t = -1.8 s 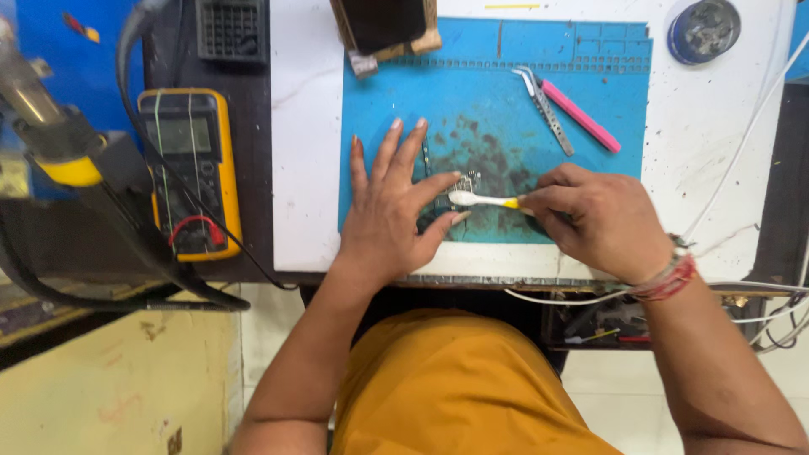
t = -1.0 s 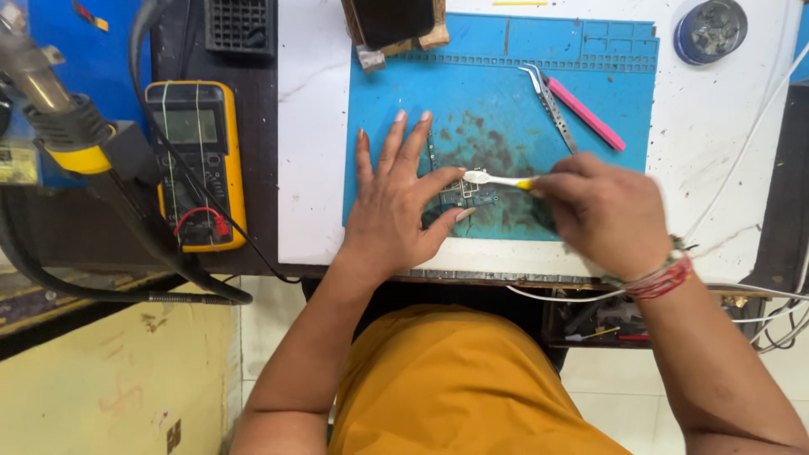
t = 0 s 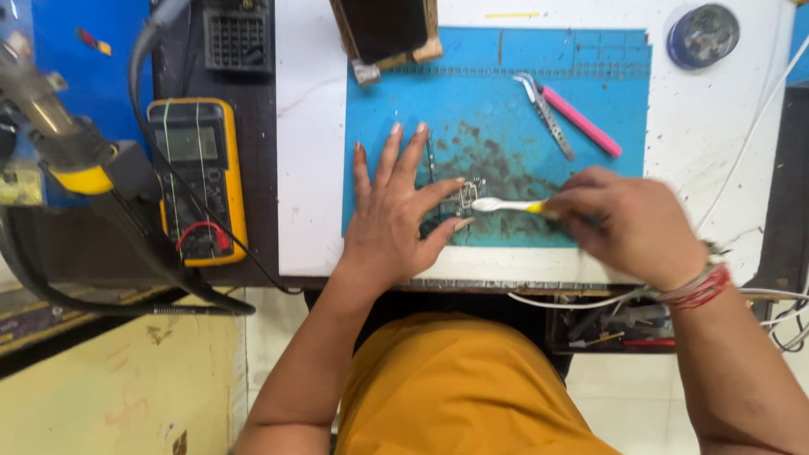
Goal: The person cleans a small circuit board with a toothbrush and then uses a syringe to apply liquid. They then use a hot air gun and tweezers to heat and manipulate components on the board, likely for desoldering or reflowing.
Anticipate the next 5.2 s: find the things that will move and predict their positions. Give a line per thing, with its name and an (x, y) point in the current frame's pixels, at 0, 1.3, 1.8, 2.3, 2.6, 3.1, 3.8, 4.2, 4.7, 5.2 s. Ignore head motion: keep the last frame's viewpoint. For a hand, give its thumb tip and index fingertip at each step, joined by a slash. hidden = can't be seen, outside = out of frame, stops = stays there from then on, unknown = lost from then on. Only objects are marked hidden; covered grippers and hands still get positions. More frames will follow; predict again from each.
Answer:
white and yellow toothbrush: (538, 207) (513, 205) (509, 203) (528, 208) (548, 198) (566, 201) (527, 214) (578, 175) (606, 99) (606, 99)
curved metal tweezers: (545, 115) (545, 115) (545, 115) (545, 115) (545, 115) (545, 115) (545, 115) (545, 115) (546, 108) (601, 156)
left hand: (462, 226)/(458, 186) (462, 226)/(458, 186) (465, 227)/(457, 186) (466, 226)/(456, 184) (464, 225)/(456, 182) (465, 225)/(458, 184) (465, 227)/(458, 185) (465, 224)/(454, 184) (460, 231)/(443, 177) (475, 230)/(443, 207)
right hand: (557, 223)/(548, 212) (530, 218)/(521, 211) (526, 222)/(517, 208) (545, 223)/(535, 212) (571, 211)/(560, 201) (589, 211)/(577, 199) (558, 228)/(544, 214) (591, 185)/(592, 174) (551, 138)/(564, 129) (585, 145)/(592, 149)

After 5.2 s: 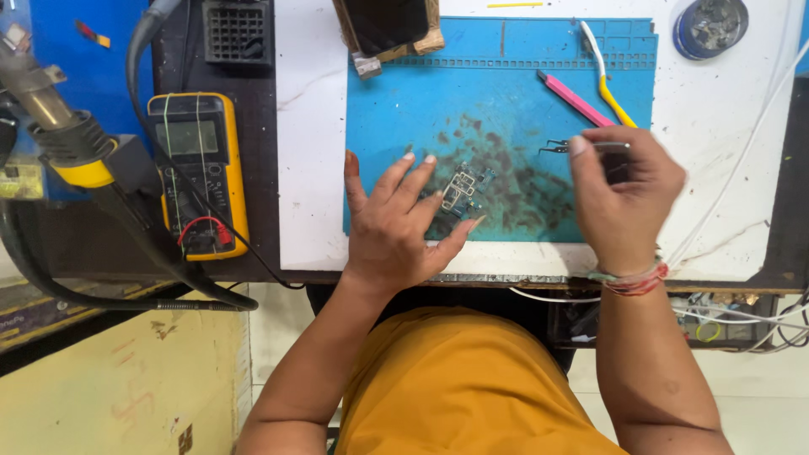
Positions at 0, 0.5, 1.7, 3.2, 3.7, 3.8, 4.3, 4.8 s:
small circuit board: (460, 191) (462, 190) (463, 192) (457, 207) stops
curved metal tweezers: (592, 147) (554, 184) (539, 185) (763, 279) (562, 334) (535, 359) hidden hidden
left hand: (469, 223)/(437, 202) (464, 226)/(465, 199) (465, 226)/(466, 199) (257, 296)/(222, 287) (318, 285)/(293, 275) (348, 285)/(330, 275) (402, 277)/(394, 263) (461, 311)/(447, 284)
right hand: (577, 136)/(583, 140) (520, 182)/(517, 167) (505, 186)/(507, 175) (580, 284)/(568, 258) (534, 310)/(526, 292) (513, 374)/(509, 327) (613, 350)/(615, 328) (616, 364)/(635, 335)

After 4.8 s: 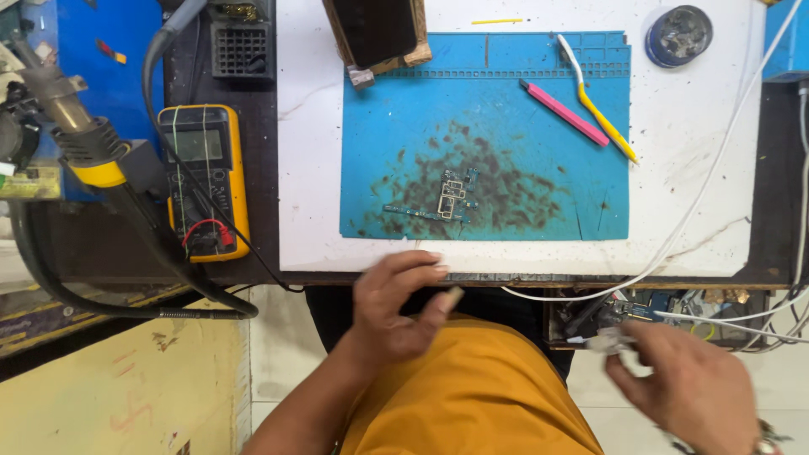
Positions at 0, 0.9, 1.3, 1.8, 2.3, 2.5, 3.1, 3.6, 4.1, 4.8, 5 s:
curved metal tweezers: hidden (569, 200) (540, 182) (537, 188) (540, 188) (559, 186) (524, 191) (527, 189) (530, 191) (523, 187) (527, 193)
white plastic syringe: (609, 340) (416, 167) (432, 185) (436, 190) (437, 187) (432, 162) (420, 112) stops
left hand: (455, 292)/(442, 265) (385, 177)/(405, 164) (384, 179)/(412, 185) (389, 182)/(416, 189) (391, 183)/(418, 187) (414, 185)/(430, 169) (464, 222)/(445, 187) (466, 227)/(449, 197) stops
right hand: (607, 356)/(624, 326) (619, 179)/(552, 188) (540, 180)/(524, 169) (535, 187)/(523, 176) (542, 188)/(531, 177) (547, 187)/(546, 173) (507, 188)/(510, 179) (511, 187)/(512, 179) (516, 189)/(515, 182) (506, 188)/(506, 177) (512, 187)/(511, 186)

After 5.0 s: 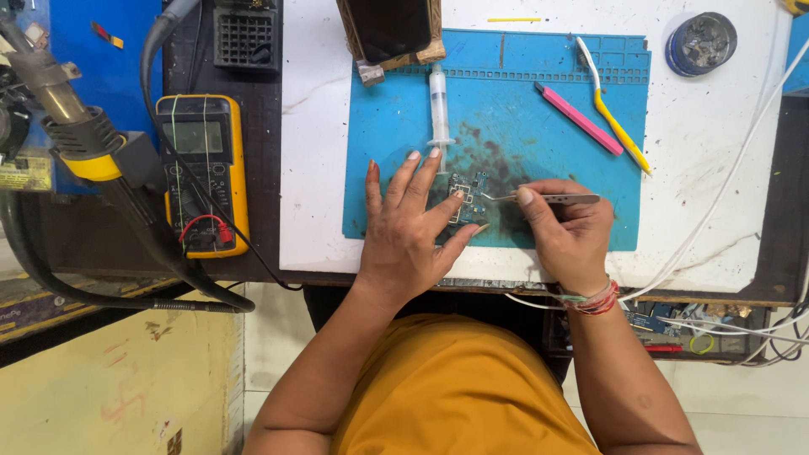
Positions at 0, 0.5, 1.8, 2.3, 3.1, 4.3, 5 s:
curved metal tweezers: (540, 198) (536, 198) (540, 199) (538, 200) (540, 193) (566, 186) (562, 185)
right hand: (524, 192)/(522, 190) (519, 194)/(519, 190) (521, 194)/(522, 191) (520, 194)/(520, 191) (521, 191)/(522, 182) (557, 178)/(548, 160) (551, 178)/(543, 160)

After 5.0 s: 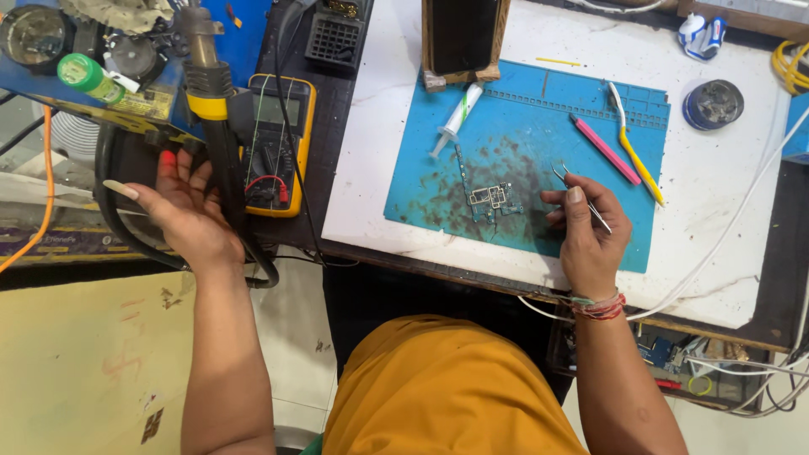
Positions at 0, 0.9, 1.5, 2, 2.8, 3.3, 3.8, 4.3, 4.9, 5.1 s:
small circuit board: (489, 198) (489, 198) (489, 198) (489, 198) (511, 190) (524, 189) (536, 188) stops
curved metal tweezers: (583, 200) (585, 205) (533, 226) (478, 248) (551, 192) (596, 216) (587, 230) (571, 230) stops
black and yellow hot air gun: (209, 106) (178, 82) (530, 237) (495, 235) (454, 204) (537, 142) (527, 138) (528, 143) stops
left hand: (121, 189)/(167, 148) (206, 175)/(206, 173) (459, 305)/(438, 270) (437, 314)/(408, 233) (347, 213)/(357, 206) (563, 73)/(536, 90) (540, 80)/(517, 96) (548, 85)/(522, 104) stops
right hand: (574, 192)/(567, 179) (572, 197)/(566, 183) (483, 271)/(491, 255) (463, 280)/(462, 267) (507, 219)/(530, 186) (598, 218)/(595, 191) (570, 230)/(574, 215) (555, 227)/(561, 215) (562, 230)/(566, 218) (563, 229)/(568, 219)

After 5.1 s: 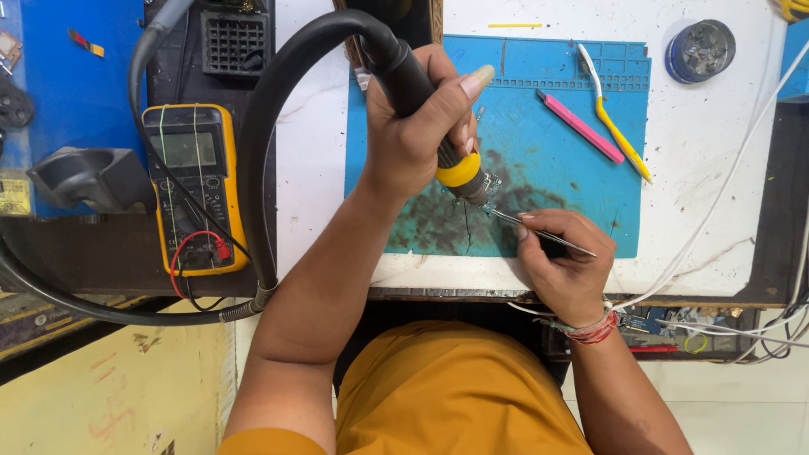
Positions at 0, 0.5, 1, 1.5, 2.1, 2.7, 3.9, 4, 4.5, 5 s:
curved metal tweezers: (538, 231) (539, 232) (543, 231) (542, 229) (534, 230) (529, 238) (526, 242) (527, 242) (521, 241) (520, 243)
right hand: (524, 227)/(528, 218) (525, 229)/(527, 220) (524, 228)/(532, 220) (526, 228)/(532, 221) (519, 226)/(526, 218) (514, 232)/(521, 222) (507, 236)/(517, 228) stops

